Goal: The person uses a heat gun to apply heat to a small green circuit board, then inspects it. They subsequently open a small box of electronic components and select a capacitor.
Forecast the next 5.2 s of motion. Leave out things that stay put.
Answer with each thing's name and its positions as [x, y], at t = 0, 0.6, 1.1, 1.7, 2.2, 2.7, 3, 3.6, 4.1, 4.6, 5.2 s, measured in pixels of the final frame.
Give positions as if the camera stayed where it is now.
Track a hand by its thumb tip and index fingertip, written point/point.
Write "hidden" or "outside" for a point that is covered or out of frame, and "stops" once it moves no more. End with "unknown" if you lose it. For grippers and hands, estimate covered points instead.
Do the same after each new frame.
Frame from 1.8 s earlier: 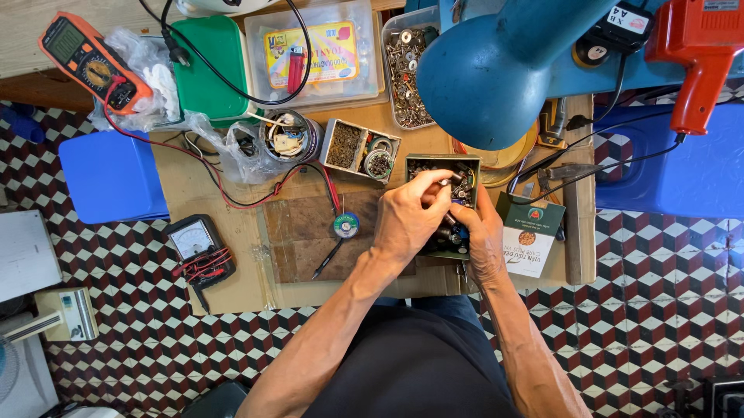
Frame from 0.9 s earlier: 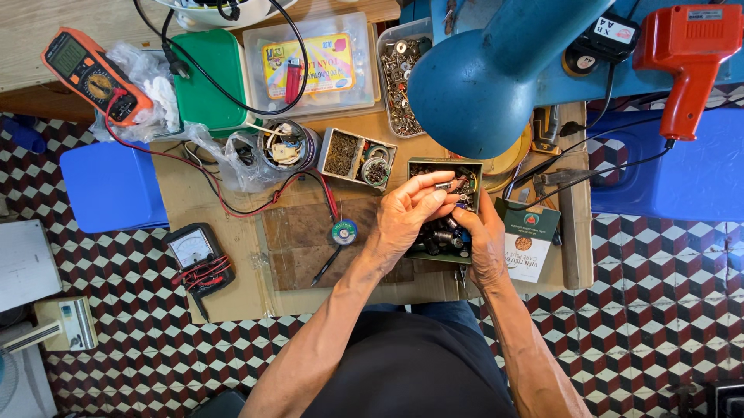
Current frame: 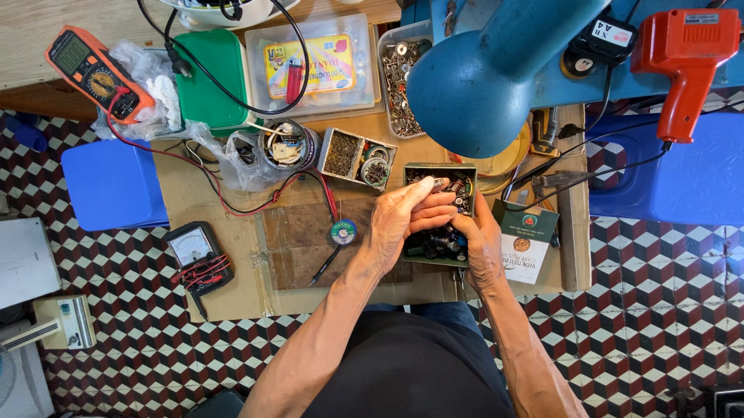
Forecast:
left hand: [423, 181]/[443, 184] [420, 175]/[431, 182] [418, 174]/[430, 180] [418, 174]/[435, 177] [416, 175]/[435, 177] [423, 185]/[438, 173] [430, 196]/[438, 173] [434, 199]/[441, 176] [433, 200]/[441, 178] [435, 199]/[443, 176] [417, 202]/[400, 183]
right hand: [457, 215]/[457, 184] [452, 216]/[454, 186] [453, 216]/[455, 186] [453, 216]/[454, 186] [452, 216]/[454, 186] [450, 217]/[452, 186] [451, 217]/[451, 188] [451, 217]/[451, 186] [450, 217]/[452, 187] [451, 218]/[452, 186] [471, 204]/[461, 189]

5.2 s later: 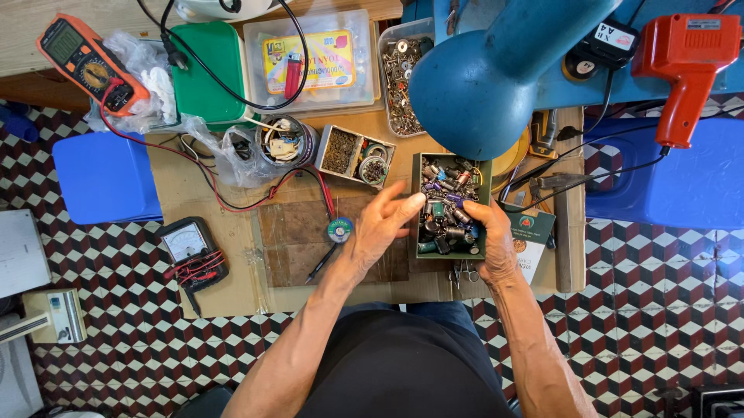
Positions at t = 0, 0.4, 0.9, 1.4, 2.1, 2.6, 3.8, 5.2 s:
green box of capacitors: [450, 207] [449, 203] [443, 203] [444, 211] [450, 209] [455, 207] [444, 206] [432, 210]
left hand: [416, 200]/[398, 181] [425, 204]/[416, 186] [416, 202]/[413, 190] [426, 214]/[414, 193] [435, 216]/[418, 190] [441, 213]/[424, 189] [425, 211]/[413, 194] [409, 216]/[408, 199]
right hand: [469, 202]/[459, 187] [474, 191]/[457, 188] [473, 182]/[450, 184] [455, 170]/[461, 160] [461, 171]/[465, 159] [470, 165]/[475, 156] [484, 177]/[474, 172] [418, 225]/[435, 187]

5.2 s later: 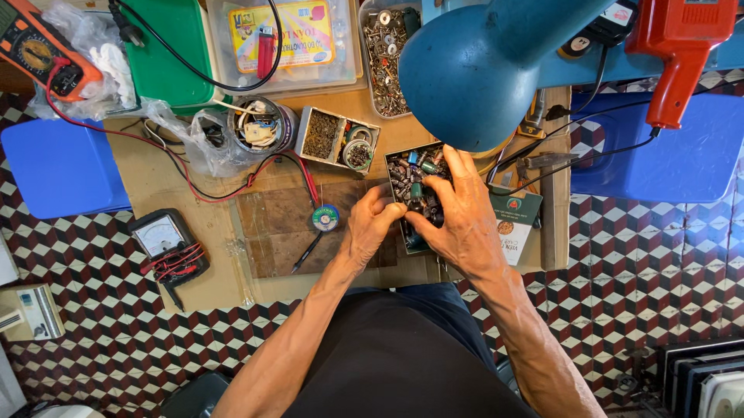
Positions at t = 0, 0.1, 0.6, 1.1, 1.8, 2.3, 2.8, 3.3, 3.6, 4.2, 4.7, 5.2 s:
small yellow-orange capacitor: hidden hidden hidden [424, 193] [424, 193] [429, 203] [448, 196] [444, 192] [440, 192] [438, 192] [439, 192] [445, 191]
right hand: [410, 218]/[428, 178] [410, 207]/[430, 174] [454, 206]/[470, 176] [424, 229]/[452, 181] [435, 217]/[442, 190] [431, 208]/[434, 192] [456, 203]/[455, 188] [456, 200]/[451, 183] [452, 201]/[450, 185] [453, 197]/[445, 184] [458, 193]/[444, 190] [469, 189]/[461, 185]

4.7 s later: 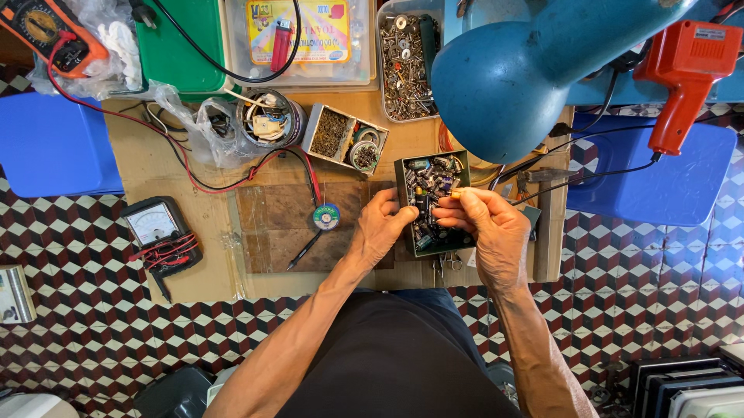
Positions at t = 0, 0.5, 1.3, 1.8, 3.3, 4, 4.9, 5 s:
green box of capacitors: [436, 203] [435, 203] [435, 204] [433, 203] [431, 203] [427, 202] [400, 214] [398, 213]
small yellow-orange capacitor: [457, 193] [462, 193] [478, 195] [469, 197] [466, 200] stops
left hand: [413, 210]/[397, 190] [412, 210]/[399, 192] [413, 210]/[400, 191] [412, 211]/[400, 191] [412, 210]/[400, 192] [408, 210]/[398, 193] [382, 226]/[372, 219] [382, 224]/[373, 219]
right hand: [471, 195]/[455, 191] [481, 192]/[472, 188] [495, 189]/[482, 189] [484, 192]/[469, 187] [473, 190]/[461, 188] stops

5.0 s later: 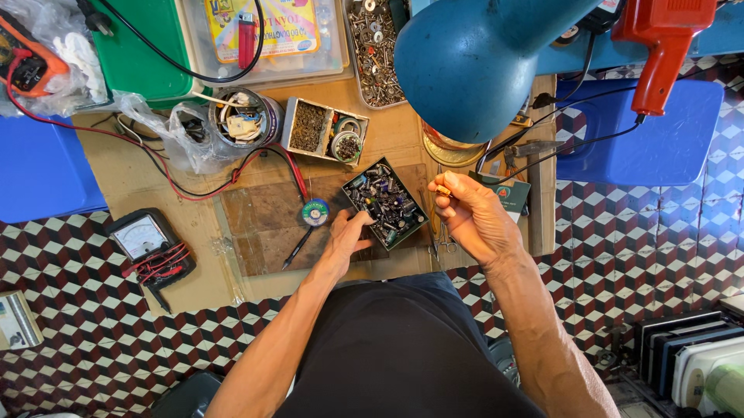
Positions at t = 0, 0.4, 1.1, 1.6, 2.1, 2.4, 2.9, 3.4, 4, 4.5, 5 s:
green box of capacitors: [385, 204] [360, 218] [326, 216] [375, 161] [406, 151] [415, 147] [410, 150] [407, 150] [402, 150] [402, 150] [396, 154]
left hand: [369, 218]/[361, 212] [344, 237]/[348, 232] [311, 245]/[310, 229] [367, 191]/[358, 178] [433, 174]/[450, 138] [407, 167]/[412, 156] [431, 164]/[454, 136] [427, 160]/[425, 148] [425, 164]/[427, 150] [409, 165]/[410, 152] [409, 168]/[408, 146]
right hand: [453, 177]/[441, 178] [441, 192]/[433, 184] [375, 201]/[374, 188] [420, 188]/[420, 154] [442, 182]/[456, 140] [450, 179]/[467, 137] [448, 181]/[464, 135] [445, 179]/[459, 132] [439, 179]/[448, 133] [440, 179]/[445, 134] [435, 182]/[440, 138]

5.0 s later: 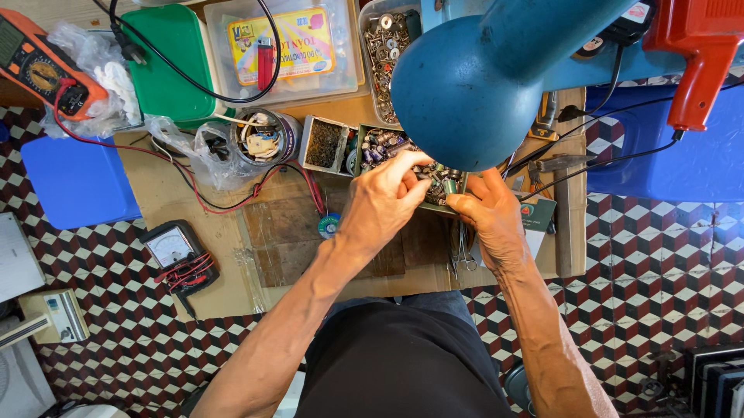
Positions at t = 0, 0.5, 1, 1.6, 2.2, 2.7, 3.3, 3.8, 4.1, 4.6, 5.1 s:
green box of capacitors: [413, 171] [406, 173] [405, 175] [410, 175] [434, 174] [417, 195] [417, 196] [424, 193] [417, 197] [420, 193] [422, 190]
small dark capacitor: hidden hidden hidden [416, 187] [371, 222] hidden hidden hidden hidden hidden hidden
small brown capacitor: hidden hidden hidden hidden hidden hidden hidden hidden hidden [447, 201] [435, 188]
left hand: [425, 185]/[424, 163] [436, 178]/[430, 157] [428, 176]/[428, 157] [421, 188]/[416, 182] [384, 221]/[373, 212] [452, 224]/[461, 170] [424, 186]/[429, 172] [427, 218]/[426, 206] [440, 213]/[432, 204] [440, 211]/[441, 197] [422, 196]/[431, 183]
right hand: [452, 199]/[459, 155] [447, 201]/[456, 157] [445, 202]/[456, 155] [448, 205]/[460, 158] [471, 213]/[479, 167] [459, 225]/[471, 172] [460, 225]/[468, 174] [467, 225]/[476, 173] [461, 228]/[473, 173] [461, 224]/[472, 171] [466, 219]/[477, 170]

